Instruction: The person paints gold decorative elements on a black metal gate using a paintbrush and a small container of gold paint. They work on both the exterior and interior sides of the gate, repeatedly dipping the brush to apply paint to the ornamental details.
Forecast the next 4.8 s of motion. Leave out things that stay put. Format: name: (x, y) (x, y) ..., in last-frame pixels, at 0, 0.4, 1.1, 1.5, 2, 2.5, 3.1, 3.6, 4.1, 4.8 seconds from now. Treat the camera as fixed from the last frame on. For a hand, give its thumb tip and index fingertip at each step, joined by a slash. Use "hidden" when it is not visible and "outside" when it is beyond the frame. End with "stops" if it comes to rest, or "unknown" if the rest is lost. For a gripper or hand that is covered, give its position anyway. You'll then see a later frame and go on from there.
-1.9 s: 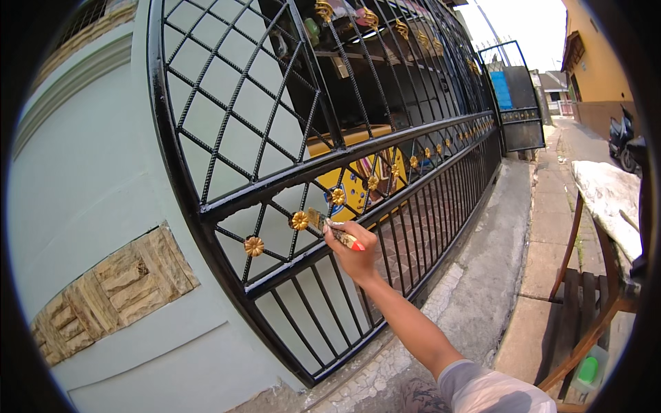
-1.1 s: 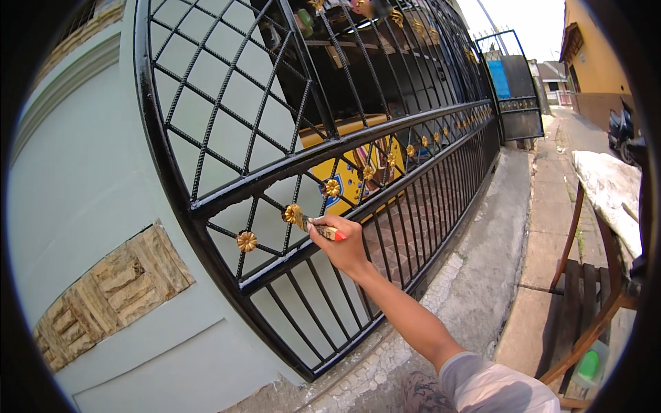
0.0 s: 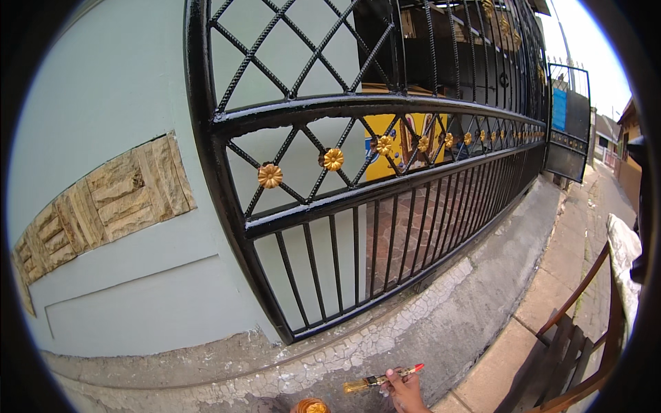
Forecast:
paintbrush with red-tipped handle: (384, 379) (384, 389) (348, 409) (350, 409) (355, 404) (376, 384) (378, 389) (373, 391) (383, 381) (374, 379)
small orange cup of gold paint: (312, 408) outside outside outside outside (342, 407) (335, 400) (328, 409) (328, 404) hidden
left hand: outside/(312, 403) outside/(318, 407) outside/(326, 403) outside/(335, 403) outside/(338, 401) outside/(332, 396) outside/(329, 400) outside/(322, 404) outside/(324, 402) outside/(322, 394)
right hand: (388, 374)/(387, 378) (391, 378)/(390, 382) outside/(347, 405) outside/(351, 405) outside/(358, 400) (372, 385)/(378, 379) (379, 386)/(379, 389) (376, 388)/(377, 384) (384, 378)/(387, 377) (379, 374)/(379, 374)

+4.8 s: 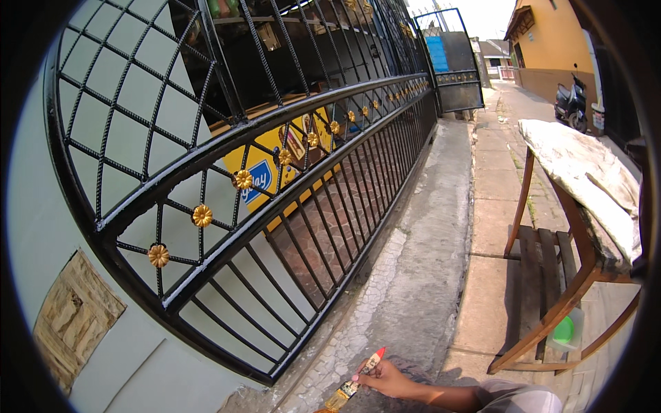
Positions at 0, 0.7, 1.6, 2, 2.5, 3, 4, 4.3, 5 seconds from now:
paintbrush with red-tipped handle: (352, 383) (352, 382) (351, 383) (348, 377) (234, 273) (188, 269) (182, 260) (182, 285) (187, 264)
right hand: (353, 377)/(354, 377) (349, 381)/(351, 379) (344, 385)/(345, 385) (345, 373)/(349, 372) (229, 277)/(240, 269) (185, 273)/(191, 266) (180, 259)/(188, 253) (177, 283)/(180, 278) (180, 266)/(187, 261)

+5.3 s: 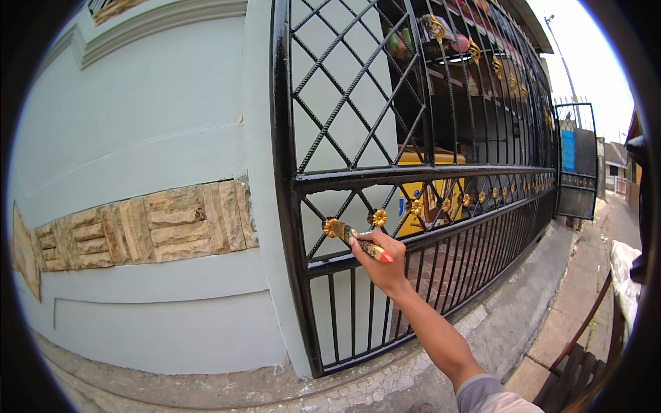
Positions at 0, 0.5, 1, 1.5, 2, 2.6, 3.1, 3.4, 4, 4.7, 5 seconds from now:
paintbrush with red-tipped handle: (360, 243) (360, 239) (353, 253) (359, 240) (350, 238) (361, 232) (363, 226) (371, 225) (381, 230) (346, 260) (346, 258)
right hand: (356, 241)/(363, 240) (356, 236)/(364, 236) (346, 251)/(352, 248) (353, 239)/(360, 237) (348, 242)/(355, 238) (356, 232)/(362, 230) (360, 219)/(368, 223) (369, 216)/(374, 222) (370, 223)/(377, 228) (343, 256)/(352, 255) (343, 257)/(349, 255)

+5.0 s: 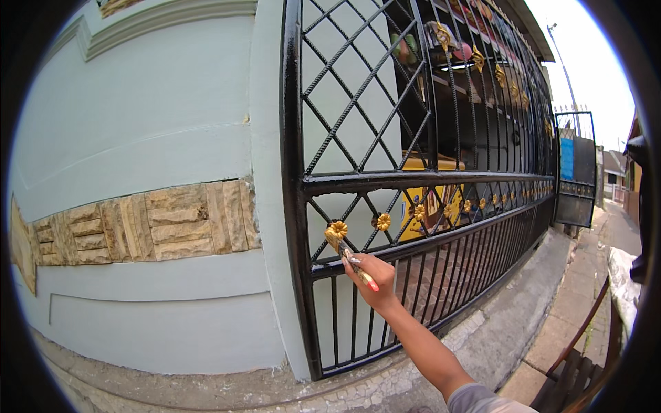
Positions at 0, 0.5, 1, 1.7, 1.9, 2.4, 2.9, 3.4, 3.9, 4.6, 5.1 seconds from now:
paintbrush with red-tipped handle: (351, 260) (363, 252) (364, 250) (362, 243) (364, 247) (361, 243) (365, 233) (377, 226) (361, 241) (385, 231) (373, 240)
right hand: (348, 259)/(354, 257) (355, 250)/(361, 247) (359, 256)/(359, 249) (373, 249)/(362, 243) (376, 252)/(363, 246) (367, 251)/(359, 244) (368, 245)/(360, 238) (380, 235)/(377, 227) (362, 248)/(361, 240) (382, 233)/(382, 229) (369, 244)/(369, 237)

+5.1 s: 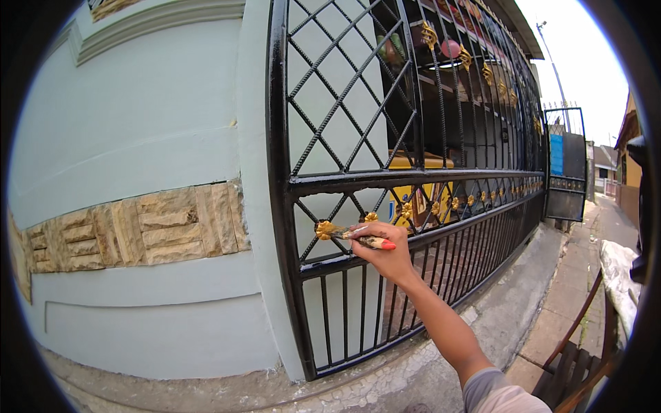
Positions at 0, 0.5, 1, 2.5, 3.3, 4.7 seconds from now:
paintbrush with red-tipped handle: (360, 239) (358, 234) (361, 236) (352, 268) (345, 257) (414, 369)
left hand: outside outside outside outside outside outside/(349, 400)
right hand: (357, 243)/(356, 236) (357, 239)/(357, 233) (360, 240)/(361, 234) (351, 277)/(352, 272) (348, 266)/(347, 257) (421, 358)/(424, 363)

